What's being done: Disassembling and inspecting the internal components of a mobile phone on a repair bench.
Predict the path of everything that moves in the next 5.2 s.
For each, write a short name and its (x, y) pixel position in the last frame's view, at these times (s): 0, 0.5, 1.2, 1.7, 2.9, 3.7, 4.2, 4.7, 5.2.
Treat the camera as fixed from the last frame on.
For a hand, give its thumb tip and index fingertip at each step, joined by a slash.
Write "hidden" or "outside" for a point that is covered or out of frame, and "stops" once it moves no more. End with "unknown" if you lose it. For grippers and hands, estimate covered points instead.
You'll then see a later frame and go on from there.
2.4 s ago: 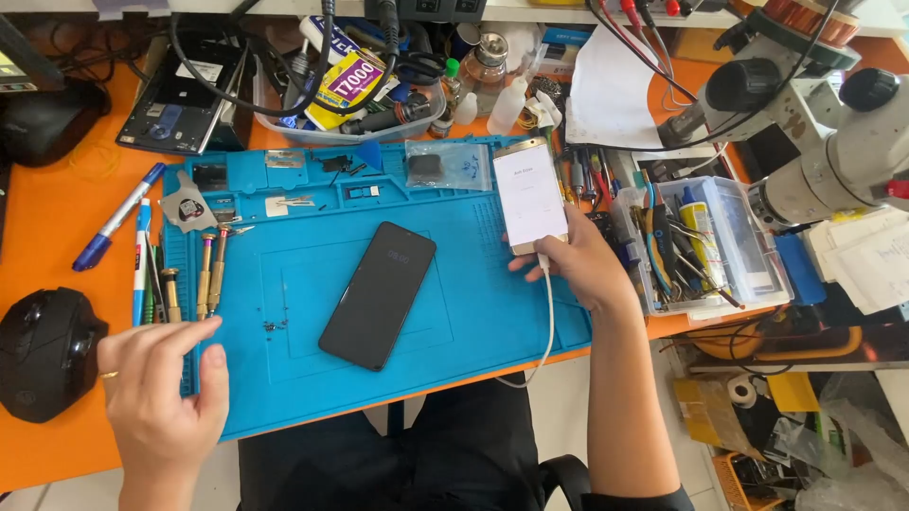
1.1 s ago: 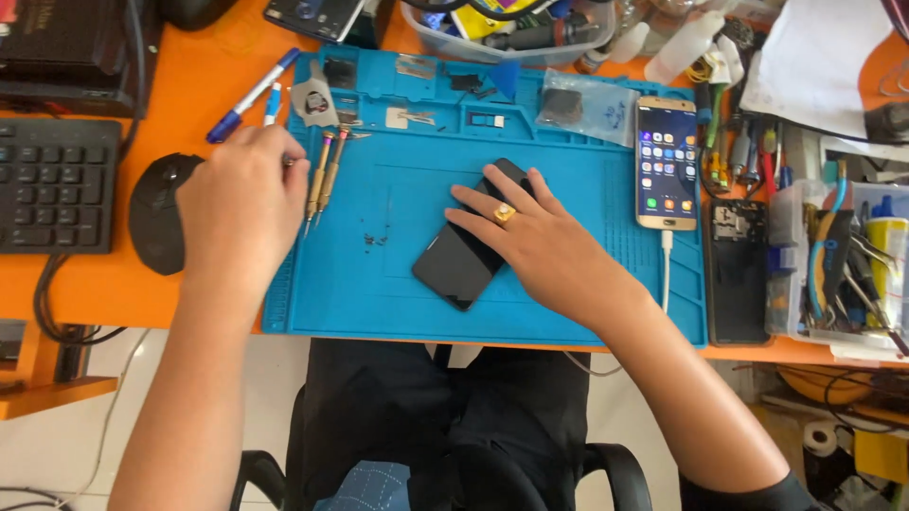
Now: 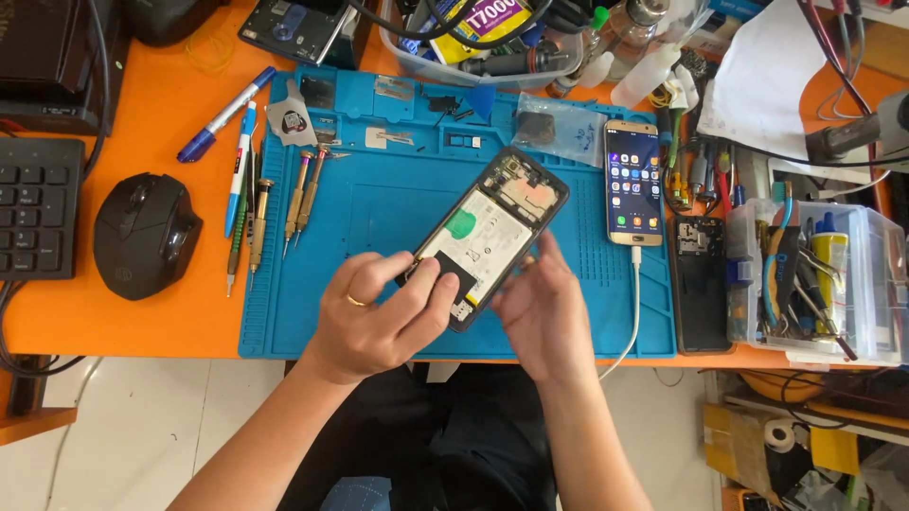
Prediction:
black phone with open back: (486, 236) (485, 260) (498, 319) (526, 299) (460, 252) stops
brass precision screwdriver: (259, 233) (259, 233) (259, 233) (259, 233) (260, 175) (354, 163) (384, 172) (379, 173) (365, 175)
left hand: (452, 283)/(454, 288) (456, 261)/(476, 228) (460, 347)/(473, 325) (464, 287)/(482, 277) (264, 189)/(254, 191) (384, 177)/(339, 108) (403, 191)/(361, 134) (401, 195)/(361, 142) (387, 195)/(348, 147)
right hand: (542, 259)/(522, 214) (491, 271)/(472, 248) (545, 354)/(505, 325) (609, 322)/(559, 300) (440, 255)/(437, 219) (430, 235)/(429, 214) (427, 230)/(436, 229) (431, 226)/(440, 226) (431, 231)/(425, 208)

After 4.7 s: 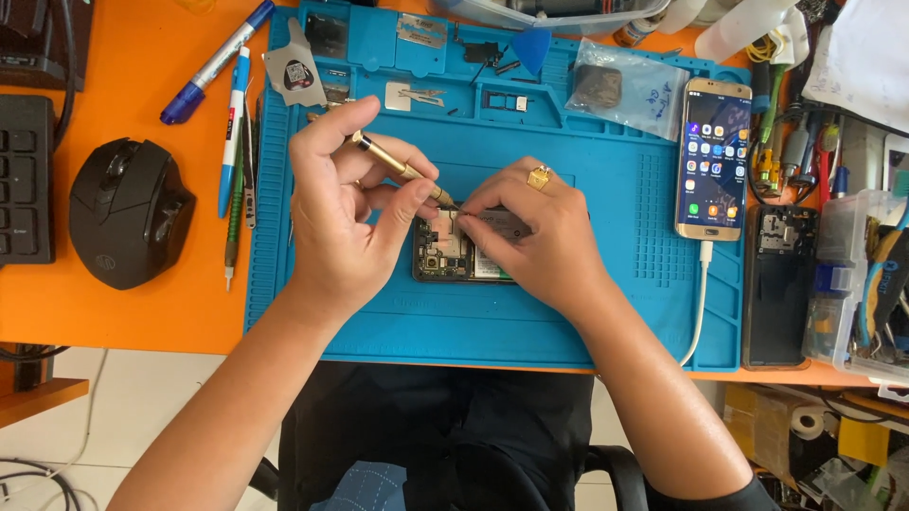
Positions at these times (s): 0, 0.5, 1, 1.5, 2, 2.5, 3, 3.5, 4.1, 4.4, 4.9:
black phone with open back: (489, 247) (490, 243) (494, 244) (486, 247) (484, 246) (489, 245) (486, 248) (502, 255) (507, 255) (527, 261) (549, 282)
brass precision screwdriver: (398, 166) (379, 165) (379, 157) (365, 154) (369, 160) (300, 157) (257, 221) (258, 223) (253, 258) stops
left hand: (425, 183)/(375, 116) (408, 179)/(358, 122) (400, 169)/(358, 116) (383, 156)/(351, 124) (374, 153)/(354, 143) (323, 161)/(305, 159) (274, 226)/(251, 206) (274, 224)/(247, 202) (433, 315)/(431, 264) (463, 326)/(470, 271) (503, 279)/(501, 197)
right hand: (459, 214)/(470, 216) (458, 219)/(452, 192) (498, 183)/(481, 179) (488, 193)/(475, 190) (485, 196)/(471, 192) (464, 295)/(464, 184) (467, 296)/(454, 192) (467, 297)/(509, 221) (458, 281)/(541, 196) (474, 285)/(555, 195) (604, 327)/(541, 210)

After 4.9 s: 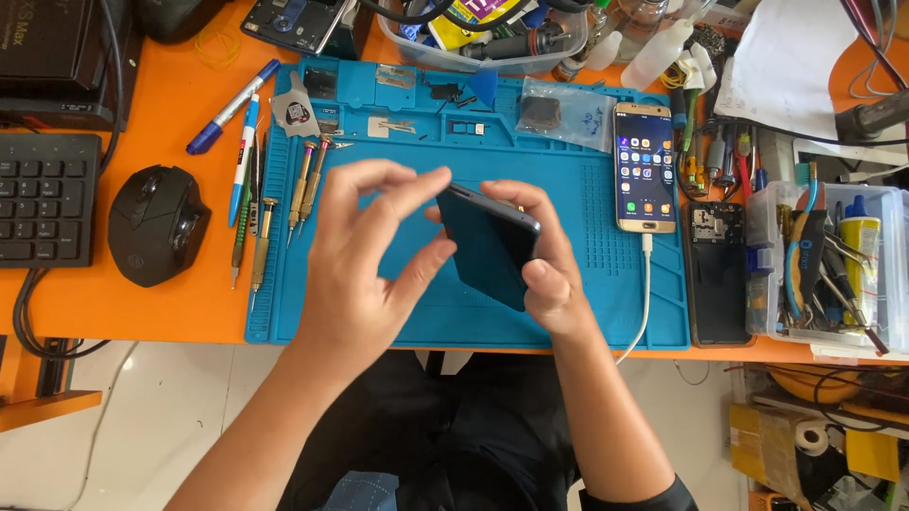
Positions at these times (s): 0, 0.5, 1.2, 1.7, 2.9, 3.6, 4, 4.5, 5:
black phone with open back: (490, 244) (482, 250) (510, 241) (489, 271) (409, 280) (404, 293) (397, 290) stops
left hand: (448, 236)/(442, 173) (437, 240)/(437, 207) (465, 271)/(477, 254) (443, 314)/(465, 284) (371, 307)/(395, 252) (372, 327)/(424, 254) (369, 313)/(406, 266) (366, 326)/(401, 270) (359, 309)/(389, 269)
right hand: (527, 267)/(485, 194) (504, 273)/(494, 227) (454, 265)/(536, 178) (462, 288)/(496, 220) (407, 280)/(392, 251) (422, 279)/(420, 242) (417, 274)/(402, 249) (412, 275)/(401, 251) (421, 271)/(391, 255)

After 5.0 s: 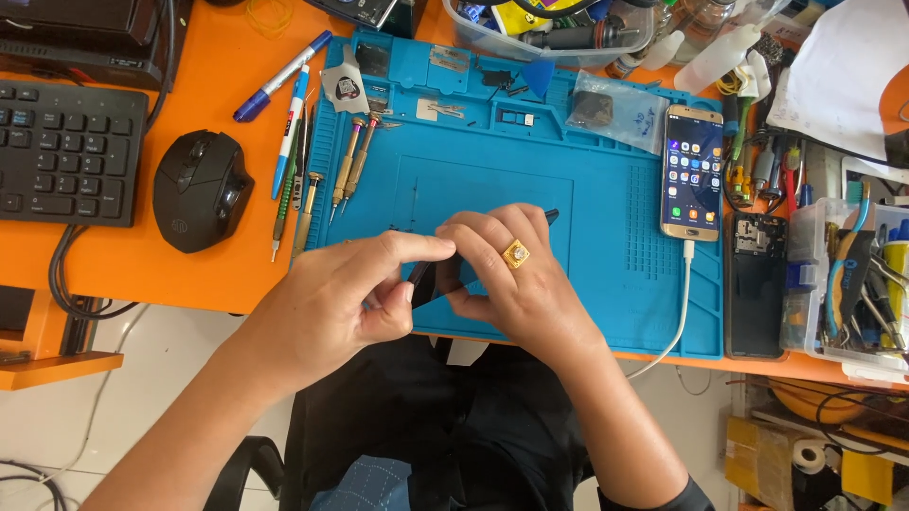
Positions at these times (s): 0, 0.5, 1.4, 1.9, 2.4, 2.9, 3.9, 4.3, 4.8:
black phone with open back: (443, 275) (500, 254) (500, 263) (551, 259) (563, 249) (564, 235) (555, 257) stops
left hand: (407, 290)/(444, 252) (415, 270)/(425, 275) (431, 316)/(437, 286) (478, 354)/(488, 338) (478, 319)/(481, 301) (489, 296)/(503, 279) (461, 304)/(473, 308) (457, 298)/(456, 324) (450, 293)/(456, 296)
right hand: (467, 257)/(444, 238) (470, 253)/(453, 247) (513, 262)/(543, 240) (589, 254)/(630, 187) (595, 224)/(612, 193) (600, 182)/(590, 192) (585, 218)/(615, 197) (582, 217)/(614, 193) (581, 226)/(605, 197)

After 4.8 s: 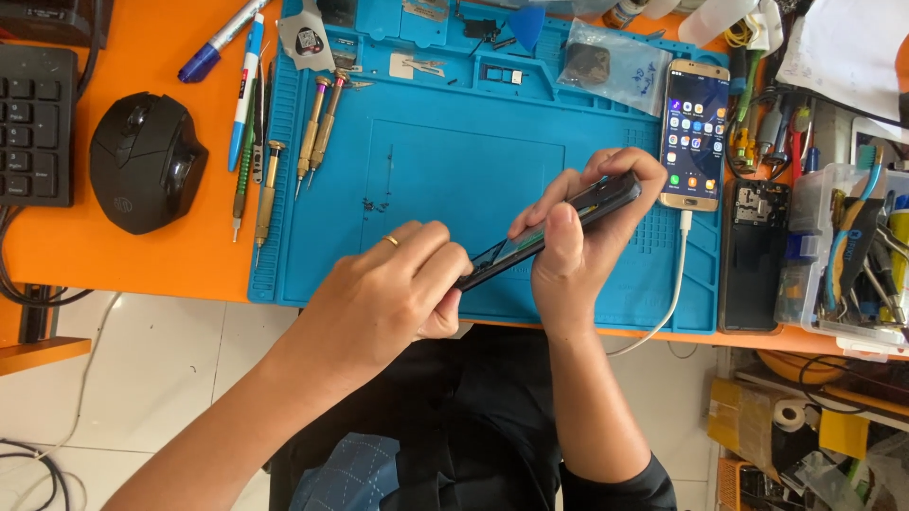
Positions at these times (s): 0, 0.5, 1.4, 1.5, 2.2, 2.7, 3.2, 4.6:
black phone with open back: (540, 236) (544, 238) (585, 213) (584, 202) (585, 237) (574, 268) (568, 251) (574, 148)
left hand: (430, 278)/(435, 282) (449, 256)/(495, 261) (511, 216)/(506, 234) (526, 196)/(512, 215) (482, 305)/(493, 285) (491, 341)/(494, 325) (482, 336)/(493, 293) (552, 187)/(601, 162)
right hand: (571, 207)/(599, 172) (560, 217)/(597, 180) (559, 217)/(589, 184) (573, 236)/(586, 183) (683, 187)/(632, 173) (685, 253)/(635, 208) (671, 230)/(625, 197) (492, 185)/(545, 166)

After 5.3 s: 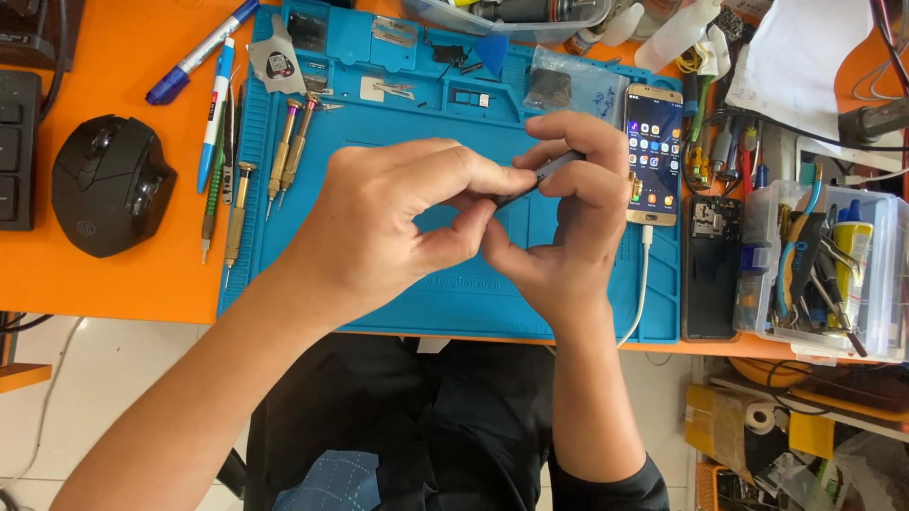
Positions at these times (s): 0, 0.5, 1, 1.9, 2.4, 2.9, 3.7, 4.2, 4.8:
black phone with open back: (534, 179) (540, 180) (532, 166) (606, 260) (622, 295) (514, 281) (565, 250) (485, 212) (481, 217)
blue plastic pry pick: (491, 51) (491, 51) (491, 51) (491, 51) (491, 51) (491, 51) (413, 105) (415, 173) hidden
left hand: (488, 196)/(518, 192) (465, 216)/(511, 205) (426, 213)/(458, 190) (336, 151)/(356, 132) (240, 39)/(227, 13) (406, 64)/(475, 48) (411, 99)/(412, 101) (427, 176)/(418, 166) (452, 173)/(438, 169)
right hand: (490, 200)/(557, 192) (437, 226)/(507, 199) (435, 225)/(494, 194) (640, 275)/(713, 229) (655, 228)/(576, 179) (481, 273)/(483, 197) (618, 191)/(527, 145) (457, 242)/(495, 140) (450, 246)/(479, 166)

